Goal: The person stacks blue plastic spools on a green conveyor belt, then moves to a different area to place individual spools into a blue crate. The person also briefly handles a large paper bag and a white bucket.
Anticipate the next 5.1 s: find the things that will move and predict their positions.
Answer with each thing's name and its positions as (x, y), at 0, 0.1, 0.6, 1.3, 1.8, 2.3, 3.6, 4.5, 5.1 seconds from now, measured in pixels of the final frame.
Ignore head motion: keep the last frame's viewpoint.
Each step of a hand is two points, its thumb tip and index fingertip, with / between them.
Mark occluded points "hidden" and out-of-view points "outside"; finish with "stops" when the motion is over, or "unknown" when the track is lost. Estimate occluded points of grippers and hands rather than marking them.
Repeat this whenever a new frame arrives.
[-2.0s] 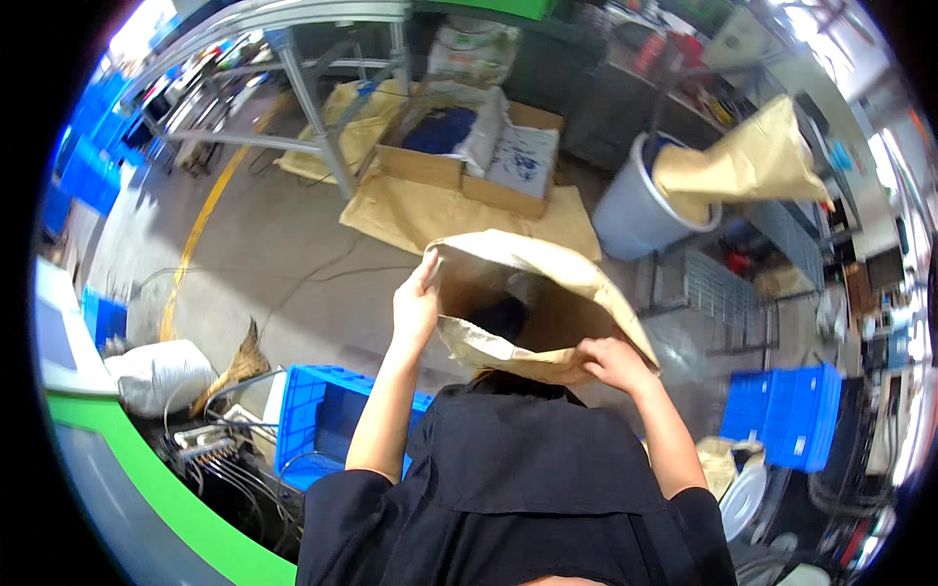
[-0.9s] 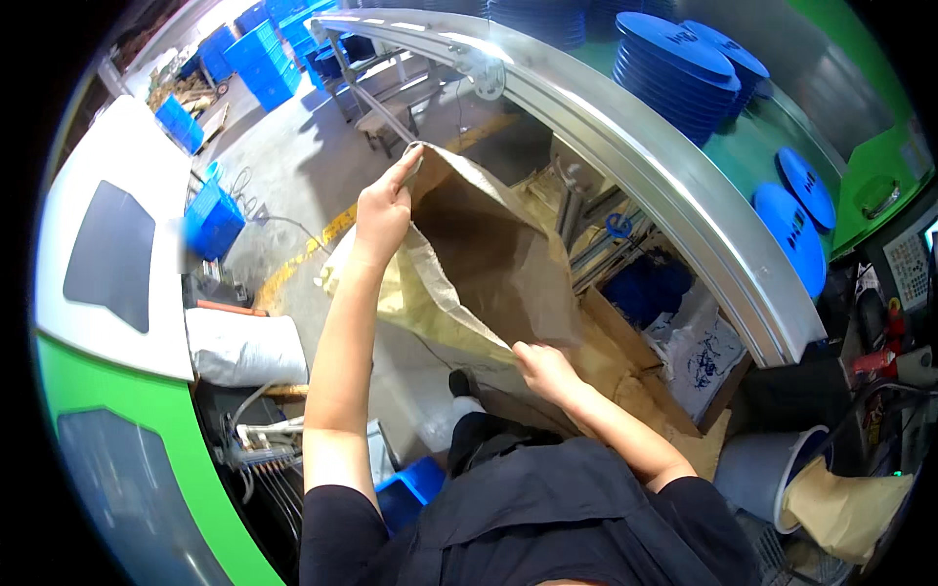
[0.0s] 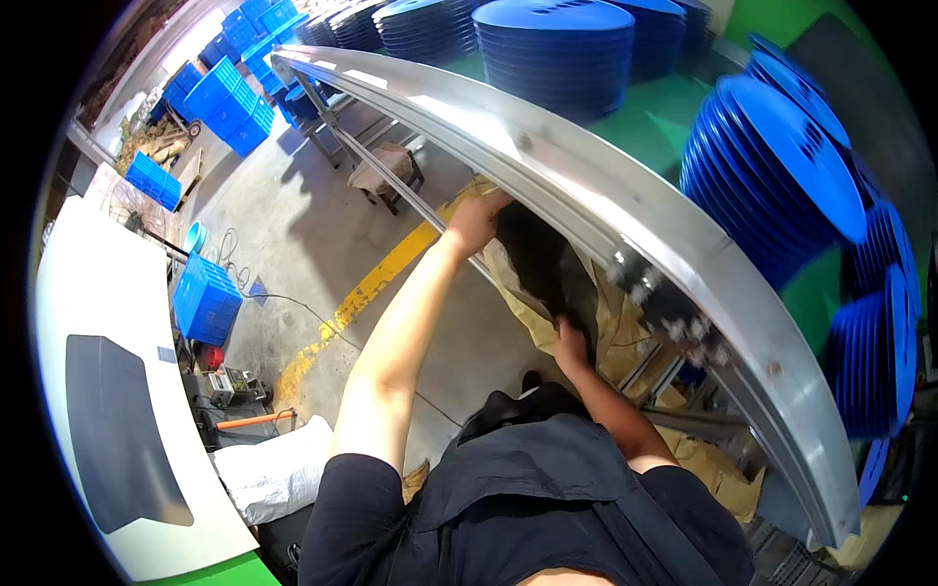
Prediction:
large brown paper bag: (539, 271) (525, 257) (503, 242) (467, 223) (475, 208) (442, 205) hidden hidden hidden
left hand: (486, 216)/(517, 195) (477, 208)/(499, 184) (426, 367)/(424, 346) (425, 280)/(426, 258) (390, 303)/(389, 288) (346, 393)/(344, 394) (232, 259)/(233, 263) (218, 188)/(220, 190) (223, 148)/(226, 148)
right hand: (556, 329)/(557, 320) (544, 310)/(546, 302) (508, 294)/(509, 293) (431, 304)/(434, 293) (448, 271)/(459, 261) (392, 261)/(380, 242) (303, 188)/(312, 187) (245, 137)/(249, 136) (268, 128)/(272, 131)

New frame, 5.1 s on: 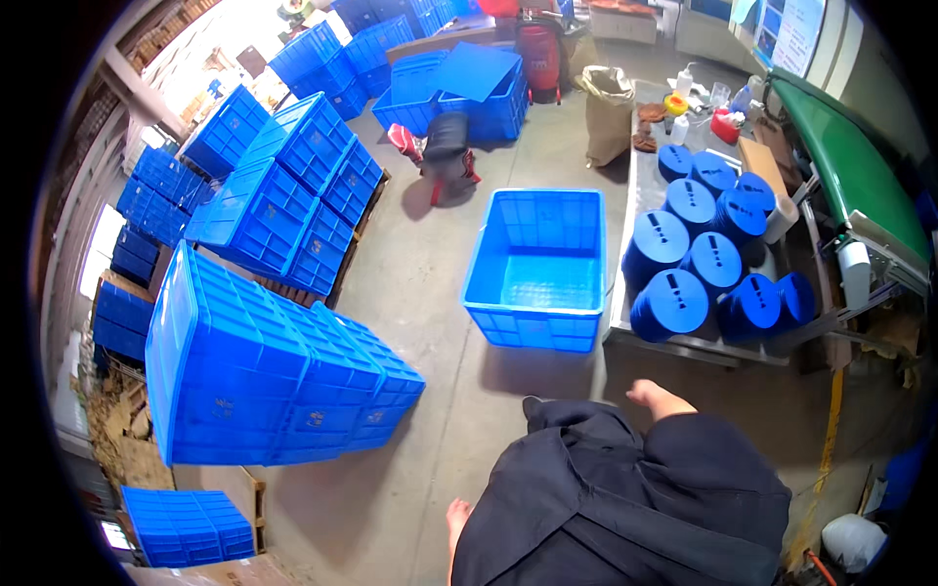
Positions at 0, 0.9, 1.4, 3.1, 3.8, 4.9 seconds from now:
left hand: (464, 501)/(456, 492) (373, 303)/(375, 303) (390, 193)/(392, 195) (546, 59)/(546, 64) (577, 39)/(577, 46) outside
right hand: (624, 396)/(631, 394) (567, 331)/(573, 340) (472, 131)/(475, 127) (616, 54)/(618, 59) (647, 40)/(649, 45) (652, 16)/(654, 19)

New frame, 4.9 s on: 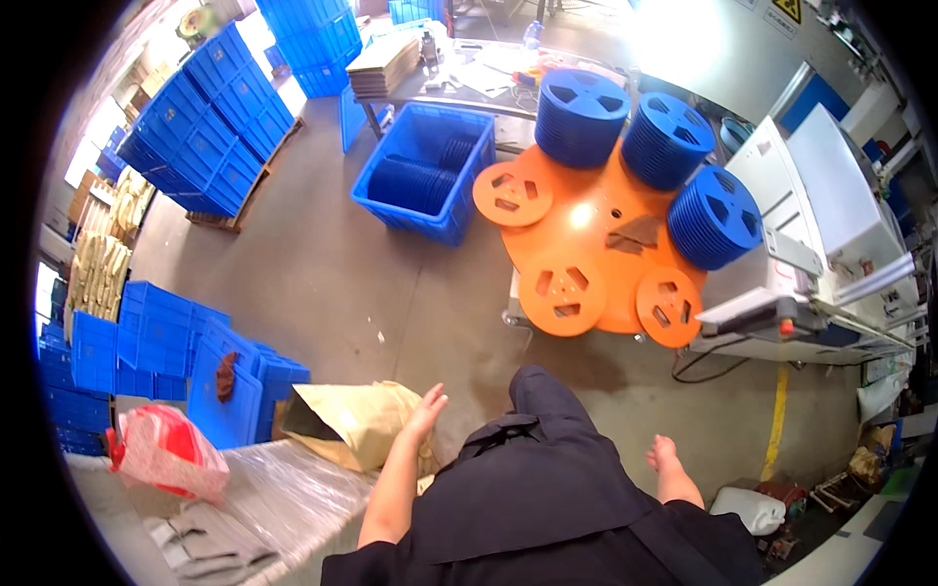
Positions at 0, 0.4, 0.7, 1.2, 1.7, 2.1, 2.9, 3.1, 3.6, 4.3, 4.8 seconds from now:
stack of blue plastic spools: (582, 111) (582, 111) (582, 111) (582, 111) (582, 111) (594, 121) (579, 131) (558, 117) (436, 90) (447, 131) (534, 192)
blue plastic spool: (585, 94) (585, 94) (585, 94) (585, 94) (585, 94) (595, 108) (580, 118) (560, 102) (429, 77) (444, 113) (540, 167)
left hand: (447, 400)/(445, 389) (442, 315)/(447, 316) (429, 260)/(436, 256) (396, 197)/(402, 198) (381, 148)/(387, 153) (405, 148)/(403, 162) (405, 144)/(403, 160) (399, 152)/(405, 154) (389, 116)/(394, 114) (411, 95)/(421, 116) (517, 174)/(520, 181)
right hand: (650, 437)/(648, 439) (477, 240)/(464, 235) (432, 222)/(412, 237) (400, 200)/(393, 200) (534, 118)/(553, 116) (541, 129)/(551, 135) (525, 138)/(535, 141) (502, 117)/(513, 122) (441, 65)/(437, 70) (434, 117)/(435, 124) (534, 222)/(525, 225)

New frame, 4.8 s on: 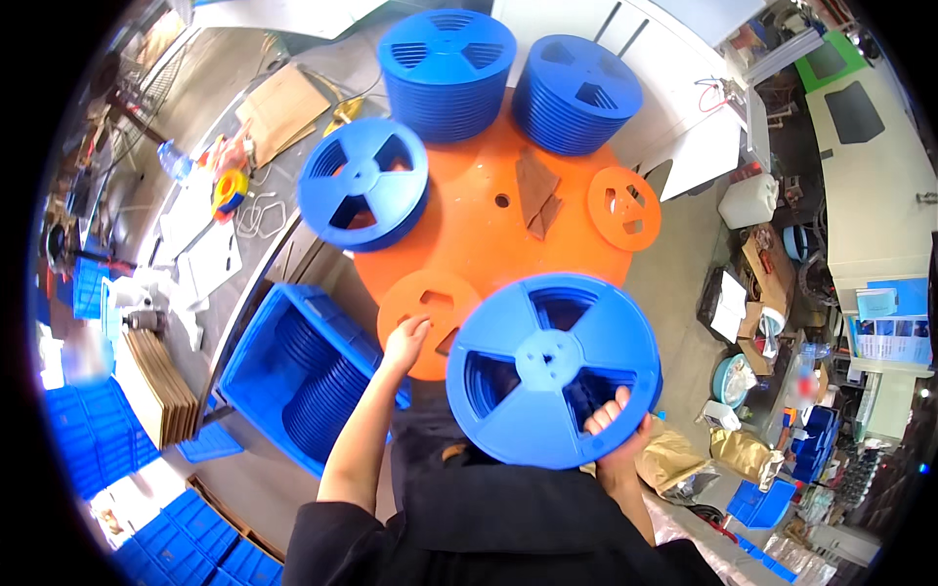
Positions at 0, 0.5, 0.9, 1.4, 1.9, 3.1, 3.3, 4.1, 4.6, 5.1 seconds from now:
stack of blue plastic spools: (555, 368) (623, 349) (604, 345) (459, 438) (360, 507) (384, 473) (371, 478) (350, 466) (333, 477) (368, 420)
brown cloth: (536, 193) (536, 193) (555, 276) (435, 444) (362, 503) (342, 551) (335, 546) (342, 557) (347, 542) (325, 487)
blue plastic spool: (550, 362) (615, 338) (593, 337) (428, 454) (336, 521) (338, 504) (325, 506) (322, 506) (311, 500) (322, 434)
left hand: (426, 323)/(428, 317) (543, 230)/(535, 220) (550, 280)/(537, 277) (458, 455)/(453, 430) (363, 503)/(352, 479) (343, 537)/(341, 528) (338, 535)/(335, 528) (354, 538)/(343, 547) (352, 524)/(347, 526) (337, 482)/(337, 469)
right hand: (649, 414)/(627, 412) (679, 399)/(662, 403) (668, 394)/(648, 392) (542, 492)/(515, 471) (413, 577)/(402, 550) (453, 523)/(438, 508) (424, 525)/(411, 507) outside/(402, 568) outside/(384, 567) (414, 442)/(395, 427)

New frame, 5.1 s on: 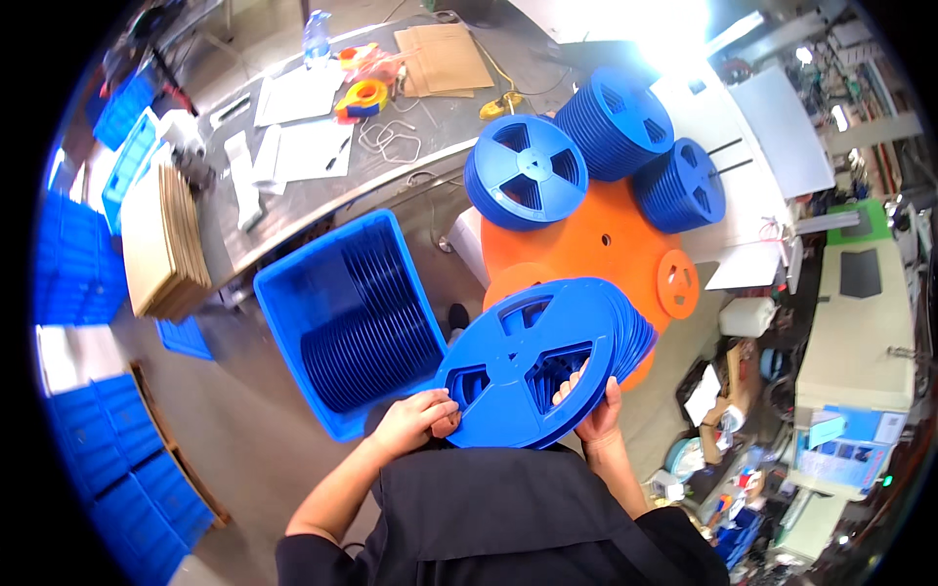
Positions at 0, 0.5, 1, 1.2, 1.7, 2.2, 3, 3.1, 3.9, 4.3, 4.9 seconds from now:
stack of blue plastic spools: (548, 360) (522, 247) (500, 264) (499, 280) (476, 351) (476, 397) (489, 382) (486, 373) (503, 402) (498, 411) (508, 402)
brown cloth: (444, 423) (365, 428) (325, 389) (322, 394) (312, 445) (308, 383) (355, 353) (354, 355) (418, 409) (429, 477) (335, 471)
blue plastic spool: (517, 360) (383, 331) (328, 308) (323, 309) (319, 349) (305, 332) hidden hidden hidden hidden hidden
blue plastic spool: hidden hidden hidden (473, 286) (459, 352) (458, 396) (474, 383) (476, 376) (490, 394) (481, 403) (372, 395)
left hand: (437, 424)/(454, 408) (370, 412)/(359, 393) (324, 365)/(300, 354) (314, 371)/(298, 360) (301, 427)/(298, 415) (312, 372)/(301, 361) (365, 353)/(357, 344) (365, 354)/(349, 341) (407, 421)/(424, 401) (426, 468)/(441, 451) (332, 441)/(338, 427)
right hand: (613, 379)/(581, 369) (538, 294)/(514, 301) (505, 317)/(492, 323) (512, 331)/(497, 335) (519, 376)/(501, 373) (510, 430)/(502, 412) (557, 421)/(534, 416) (574, 416)/(547, 415) (602, 417)/(570, 423) (584, 394)/(546, 393) (552, 392)/(538, 383)

